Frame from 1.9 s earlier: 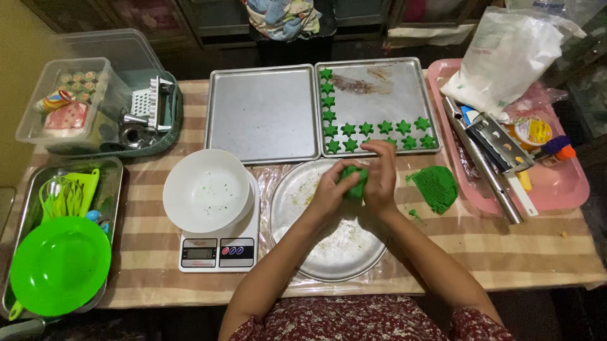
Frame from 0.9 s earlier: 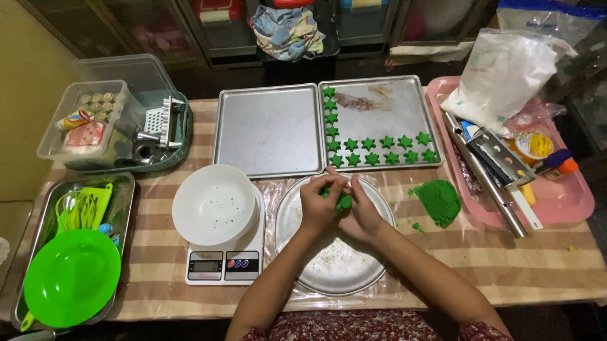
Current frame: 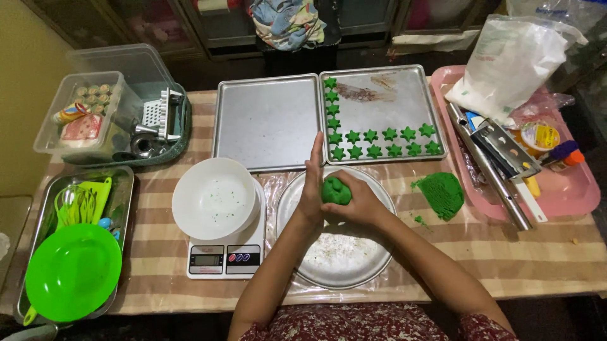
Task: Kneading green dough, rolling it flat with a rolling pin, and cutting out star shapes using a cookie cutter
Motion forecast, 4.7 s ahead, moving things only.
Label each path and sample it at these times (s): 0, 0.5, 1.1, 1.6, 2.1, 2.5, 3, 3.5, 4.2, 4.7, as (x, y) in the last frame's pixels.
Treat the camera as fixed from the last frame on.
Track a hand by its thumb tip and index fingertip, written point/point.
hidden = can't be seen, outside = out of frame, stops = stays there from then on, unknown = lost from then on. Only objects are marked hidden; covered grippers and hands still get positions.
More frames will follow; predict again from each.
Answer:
green dough ball: (336, 191) (344, 191) (343, 189) (344, 190) (343, 193) (335, 194) (337, 192) (340, 175) (340, 183) (357, 197)
left hand: (307, 163)/(319, 133) (345, 165)/(358, 156) (339, 170)/(349, 165) (329, 173)/(334, 142) (341, 167)/(360, 175) (336, 166)/(335, 178) (336, 165)/(338, 177) (336, 169)/(340, 157) (328, 161)/(339, 167) (352, 176)/(362, 177)
right hand: (322, 211)/(325, 178) (339, 196)/(345, 164) (349, 178)/(342, 155) (331, 201)/(336, 161) (343, 182)/(343, 151) (423, 218)/(412, 208) (450, 203)/(443, 196) (451, 211)/(447, 183) (351, 186)/(342, 169) (365, 171)/(355, 189)

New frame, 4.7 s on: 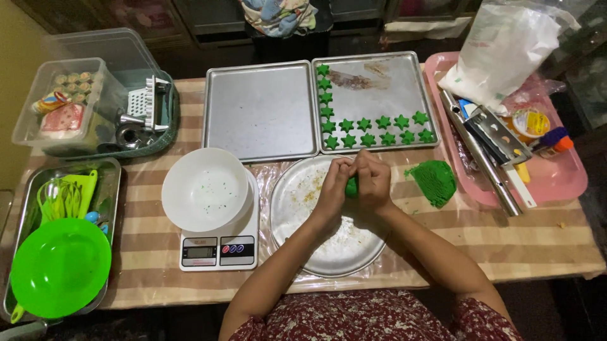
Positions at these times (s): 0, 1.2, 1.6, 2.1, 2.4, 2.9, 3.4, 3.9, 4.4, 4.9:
green dough ball: (352, 186) (337, 171) (333, 176) (341, 179) (340, 179) (342, 177) (349, 184) (343, 182) (340, 188) (335, 180)
left hand: (347, 164)/(356, 165) (336, 173)/(337, 156) (351, 185)/(354, 167) (339, 181)/(347, 165) (334, 181)/(344, 161) (341, 186)/(344, 153) (356, 218)/(353, 163) (346, 199)/(344, 169) (353, 207)/(347, 173) (352, 182)/(342, 165)
right hand: (359, 159)/(349, 178) (356, 173)/(353, 171) (339, 186)/(342, 179) (339, 182)/(334, 152) (344, 194)/(337, 160) (333, 183)/(322, 171) (340, 188)/(335, 185) (328, 195)/(336, 176) (340, 183)/(341, 194) (346, 177)/(317, 177)

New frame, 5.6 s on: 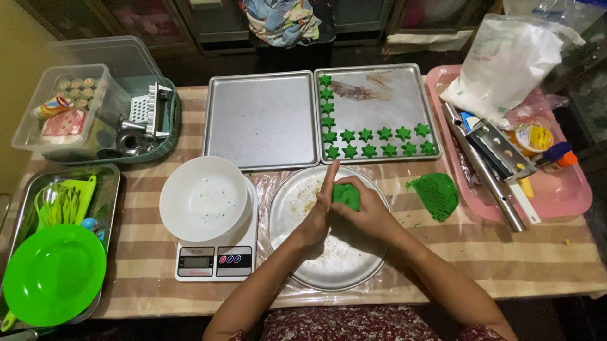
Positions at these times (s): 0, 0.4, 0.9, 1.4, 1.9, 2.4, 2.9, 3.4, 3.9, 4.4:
green dough ball: (345, 197) (342, 203) (340, 193) (344, 186) (338, 189) (347, 183) (337, 189) (344, 189) (342, 189) (335, 191)
left hand: (320, 191)/(339, 159) (320, 186)/(341, 166) (344, 194)/(344, 172) (336, 198)/(339, 167) (341, 197)/(336, 170) (339, 195)/(340, 170) (334, 189)/(334, 175) (340, 216)/(339, 163) (356, 219)/(345, 170) (347, 204)/(338, 175)
right hand: (329, 211)/(333, 183) (338, 198)/(329, 186) (338, 200)/(347, 164) (341, 193)/(342, 169) (329, 213)/(339, 172) (344, 185)/(343, 172) (336, 195)/(337, 179) (349, 181)/(339, 179) (348, 189)/(337, 174) (356, 184)/(333, 180)

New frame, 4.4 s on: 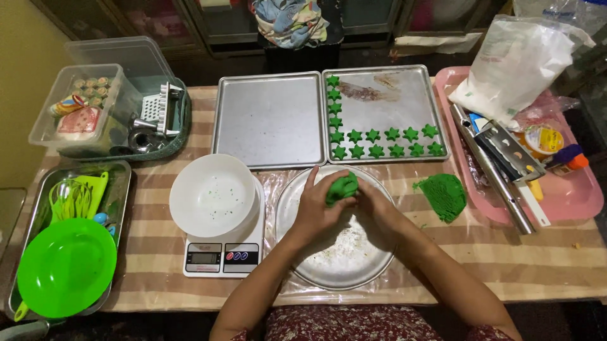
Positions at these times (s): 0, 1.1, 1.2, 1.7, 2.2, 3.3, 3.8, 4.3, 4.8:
green dough ball: (342, 189) (350, 199) (354, 193) (347, 199) (346, 196) (332, 198) (342, 207) (335, 196) (350, 193)
left hand: (354, 203)/(346, 174) (335, 193)/(347, 165) (365, 219)/(351, 165) (362, 214)/(352, 186) (327, 182)/(351, 179) (321, 169)/(326, 153) (333, 173)/(347, 167) (333, 172)/(338, 167) (363, 201)/(356, 163)
right hand: (363, 183)/(340, 179) (342, 192)/(335, 191) (349, 183)/(341, 184) (366, 183)/(339, 184) (340, 202)/(341, 192) (328, 189)/(322, 179) (343, 180)/(344, 153) (349, 170)/(333, 162) (356, 175)/(339, 170)

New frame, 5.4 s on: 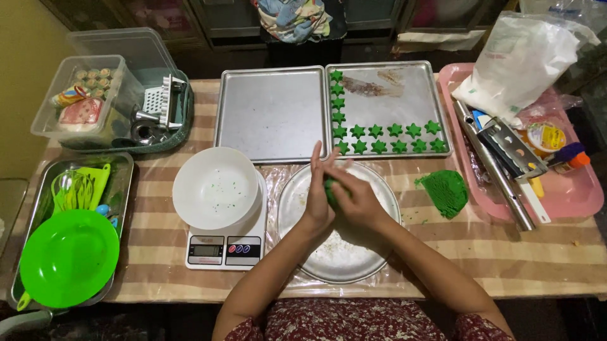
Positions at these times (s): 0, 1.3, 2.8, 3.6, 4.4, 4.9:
green dough ball: (333, 192) (346, 183) (351, 177) (335, 194) (351, 173) (347, 172)
left hand: (317, 161)/(315, 142) (326, 171)/(332, 142) (321, 178)/(332, 148) (335, 167)/(337, 183) (359, 184)/(347, 164) (347, 173)/(343, 168)
right hand: (330, 186)/(322, 168) (337, 171)/(337, 146) (339, 174)/(338, 147) (348, 171)/(339, 148) (351, 166)/(346, 178) (344, 183)/(347, 170)

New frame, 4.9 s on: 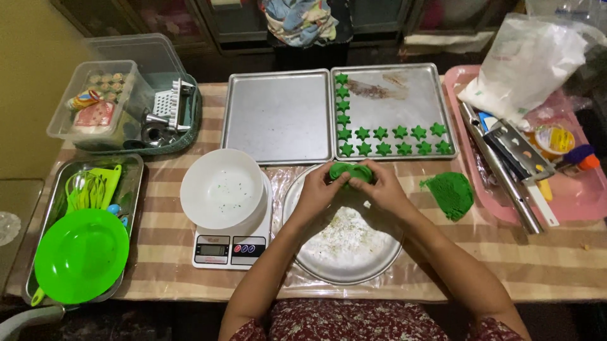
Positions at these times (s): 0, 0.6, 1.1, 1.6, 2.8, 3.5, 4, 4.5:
left hand: (350, 174)/(347, 169) (359, 181)/(346, 162) (353, 183)/(348, 174) (341, 202)/(348, 164) (353, 188)/(355, 173) (354, 184)/(353, 164) (342, 173)/(352, 158) (356, 180)/(349, 152)
right hand: (348, 184)/(351, 171) (356, 182)/(359, 160) (348, 186)/(350, 171) (347, 182)/(352, 173) (352, 180)/(349, 170) (356, 171)/(348, 156) (358, 172)/(353, 160) (369, 176)/(342, 155)

